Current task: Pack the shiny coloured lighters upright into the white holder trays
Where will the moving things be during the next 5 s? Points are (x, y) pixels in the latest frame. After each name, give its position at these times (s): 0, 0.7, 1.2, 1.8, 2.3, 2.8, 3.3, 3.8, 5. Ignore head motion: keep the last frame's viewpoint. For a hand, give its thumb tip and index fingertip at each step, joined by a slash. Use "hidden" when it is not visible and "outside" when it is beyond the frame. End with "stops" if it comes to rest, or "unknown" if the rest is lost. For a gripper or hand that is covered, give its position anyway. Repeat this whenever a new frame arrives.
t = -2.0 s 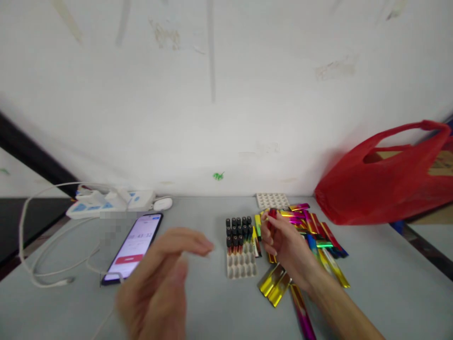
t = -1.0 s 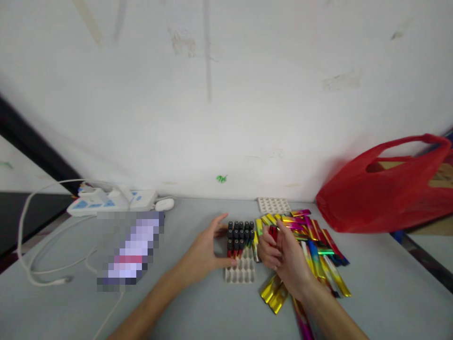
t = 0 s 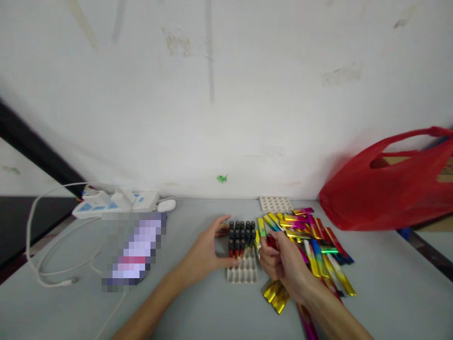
red lighter with black top: (272, 243) (269, 241) (271, 243) (264, 241) (255, 249) (248, 250) stops
red lighter with black top: hidden hidden hidden hidden hidden hidden hidden (285, 256) (279, 237)
right hand: (264, 231)/(274, 254) (265, 228)/(273, 255) (263, 234)/(273, 255) (267, 228)/(264, 247) (251, 251)/(257, 249) (248, 255)/(248, 248) (263, 232)/(261, 227) (285, 225)/(283, 221) (276, 220)/(282, 231)

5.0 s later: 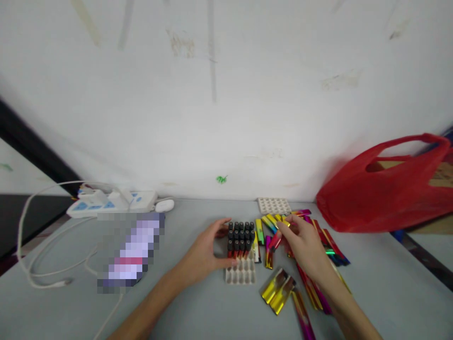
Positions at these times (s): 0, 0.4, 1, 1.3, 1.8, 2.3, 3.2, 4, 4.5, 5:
red lighter with black top: (278, 238) (276, 228) (271, 228) (276, 235) (274, 240) (271, 241) (271, 239) (271, 242) (271, 241) (267, 243)
left hand: (238, 264)/(233, 221) (239, 263)/(233, 221) (242, 262)/(233, 221) (241, 262)/(233, 220) (240, 261)/(231, 217) (240, 261)/(229, 215) (238, 300)/(229, 213) (239, 295)/(231, 216) (239, 291)/(232, 217) (240, 277)/(232, 218)
right hand: (275, 222)/(281, 232) (276, 223)/(279, 228) (273, 221)/(265, 231) (275, 218)/(278, 248) (270, 226)/(279, 253) (267, 226)/(275, 255) (269, 224)/(275, 251) (266, 229)/(276, 255) (268, 224)/(266, 248) unknown

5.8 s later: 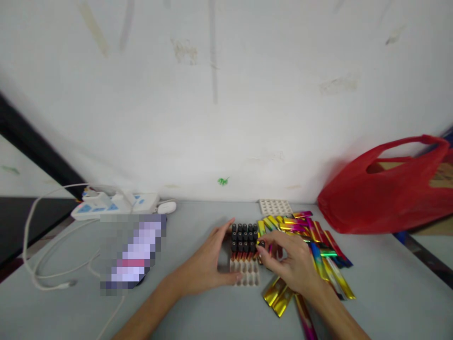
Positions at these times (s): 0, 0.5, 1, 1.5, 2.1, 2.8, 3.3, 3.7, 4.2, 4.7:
gold and silver lighter: (261, 251) (261, 251) (261, 251) (261, 251) (263, 249) (271, 233) (278, 225) (280, 228) (280, 233) (281, 232)
left hand: (242, 278)/(234, 220) (242, 277)/(234, 220) (242, 287)/(235, 221) (241, 297)/(235, 220) (241, 297)/(236, 220) (242, 294)/(234, 219) stops
right hand: (260, 248)/(260, 246) (256, 252)/(255, 247) (266, 233)/(267, 239) (261, 249)/(257, 235) (262, 272)/(262, 244) (268, 230)/(264, 229) (266, 229)/(266, 231) (278, 218)/(269, 230) (274, 220)/(283, 249) (277, 223)/(285, 251)

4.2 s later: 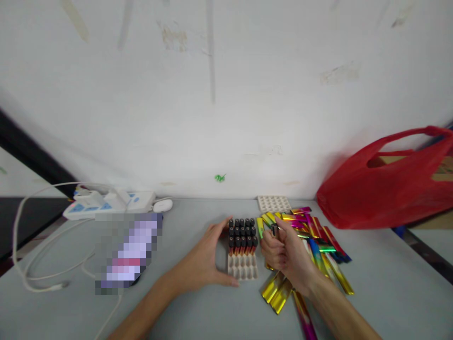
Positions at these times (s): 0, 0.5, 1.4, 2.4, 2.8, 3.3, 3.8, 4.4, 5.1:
gold and silver lighter: (275, 232) (277, 232) (270, 236) (269, 236) (268, 238) (245, 258) (238, 266) (232, 259) (231, 258)
right hand: (271, 217)/(281, 246) (274, 220)/(282, 248) (267, 224)/(275, 251) (267, 223)/(275, 251) (270, 228)/(261, 238) (243, 266)/(239, 252) (235, 273)/(236, 261) (239, 263)/(235, 258) (271, 246)/(270, 245)

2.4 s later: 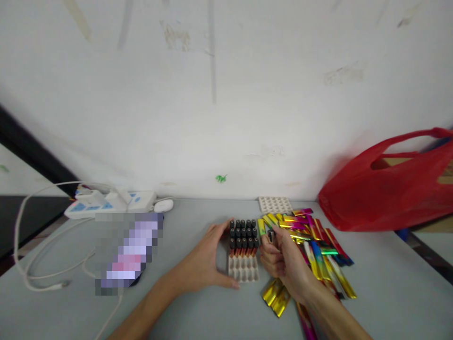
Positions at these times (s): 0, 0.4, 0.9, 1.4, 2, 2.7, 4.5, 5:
gold and silver lighter: (271, 237) (270, 239) (246, 259) (239, 267) (233, 260) stops
magenta and gold lighter: (306, 322) (306, 322) (306, 322) (306, 322) (306, 322) (306, 322) (306, 322) (282, 276)
right hand: (269, 224)/(276, 252) (272, 229)/(263, 240) (244, 268)/(240, 253) (236, 274)/(237, 262) (240, 264)/(236, 259) (273, 247)/(272, 246) unknown

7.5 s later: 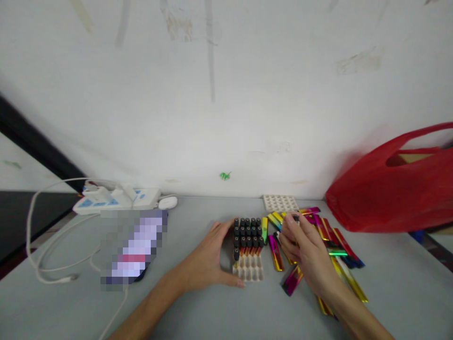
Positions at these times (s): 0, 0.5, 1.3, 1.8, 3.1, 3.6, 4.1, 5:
gold and silver lighter: (292, 226) (285, 231) (288, 237) (286, 238) (280, 241) (280, 241) (271, 249) (251, 266)
right hand: (286, 215)/(289, 231) (285, 217)/(280, 234) (280, 221)/(292, 251) (279, 223)/(290, 251) (275, 228)/(288, 256) (276, 228)/(285, 255) unknown

